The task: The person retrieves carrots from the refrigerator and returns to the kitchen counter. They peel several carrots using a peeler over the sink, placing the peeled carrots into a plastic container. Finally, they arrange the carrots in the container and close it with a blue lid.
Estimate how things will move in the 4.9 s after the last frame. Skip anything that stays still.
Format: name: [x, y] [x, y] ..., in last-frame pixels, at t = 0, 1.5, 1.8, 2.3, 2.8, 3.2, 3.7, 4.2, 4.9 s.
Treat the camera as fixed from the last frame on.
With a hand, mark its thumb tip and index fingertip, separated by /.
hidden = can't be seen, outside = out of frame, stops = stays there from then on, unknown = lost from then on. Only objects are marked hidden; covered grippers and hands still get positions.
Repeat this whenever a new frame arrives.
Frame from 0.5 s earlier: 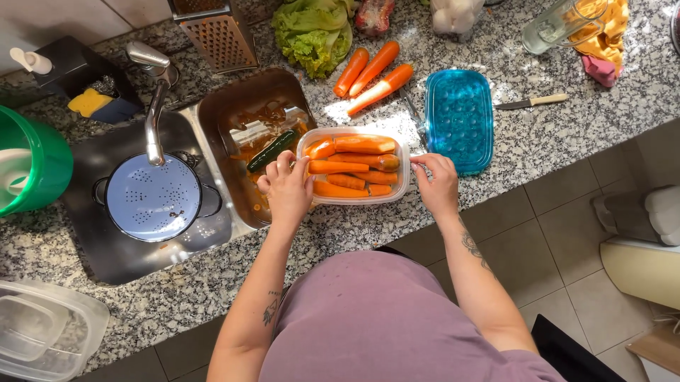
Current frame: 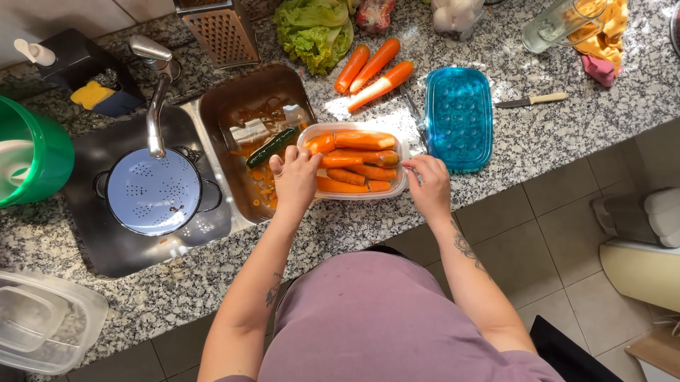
blue plastic lid: [459, 119] [459, 119] [459, 119] [459, 117] [455, 118] [452, 122] [377, 136] [359, 156] [353, 156]
peeled carrot: [344, 160] [337, 158] [338, 158] [348, 156] [358, 153] [358, 153] hidden hidden hidden
left hand: [311, 164]/[316, 161] [302, 160]/[310, 150] [318, 166]/[315, 161] [349, 159]/[357, 137] [342, 142]/[340, 131] [326, 144]/[328, 128] [300, 125]/[299, 112] [310, 171]/[298, 150] [302, 172]/[293, 144]
right hand: [406, 169]/[404, 166] [344, 165]/[342, 157] [345, 165]/[344, 156] [467, 154]/[497, 147] [467, 155]/[493, 155] [481, 157]/[498, 159] [434, 137]/[445, 119] [409, 140]/[414, 129] [405, 140]/[409, 142]

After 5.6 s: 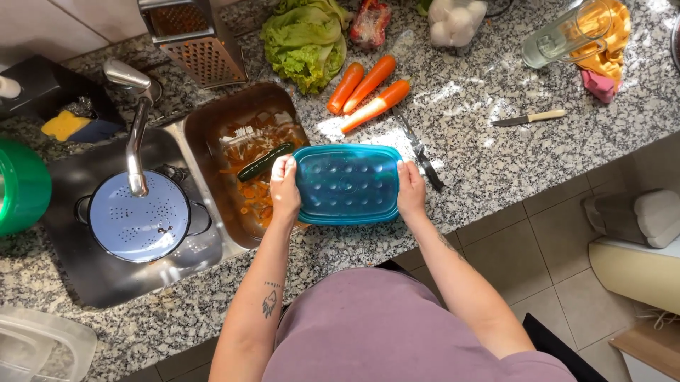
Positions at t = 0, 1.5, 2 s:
clear plastic container of carrots: [347, 188] [233, 221] [201, 245]
blue plastic lid: [347, 185] [229, 218] [196, 245]
left hand: [291, 158]/[294, 155] [180, 229]/[177, 212] [145, 262]/[168, 243]
right hand: [401, 165]/[396, 177] [274, 185]/[271, 186] [242, 199]/[238, 203]

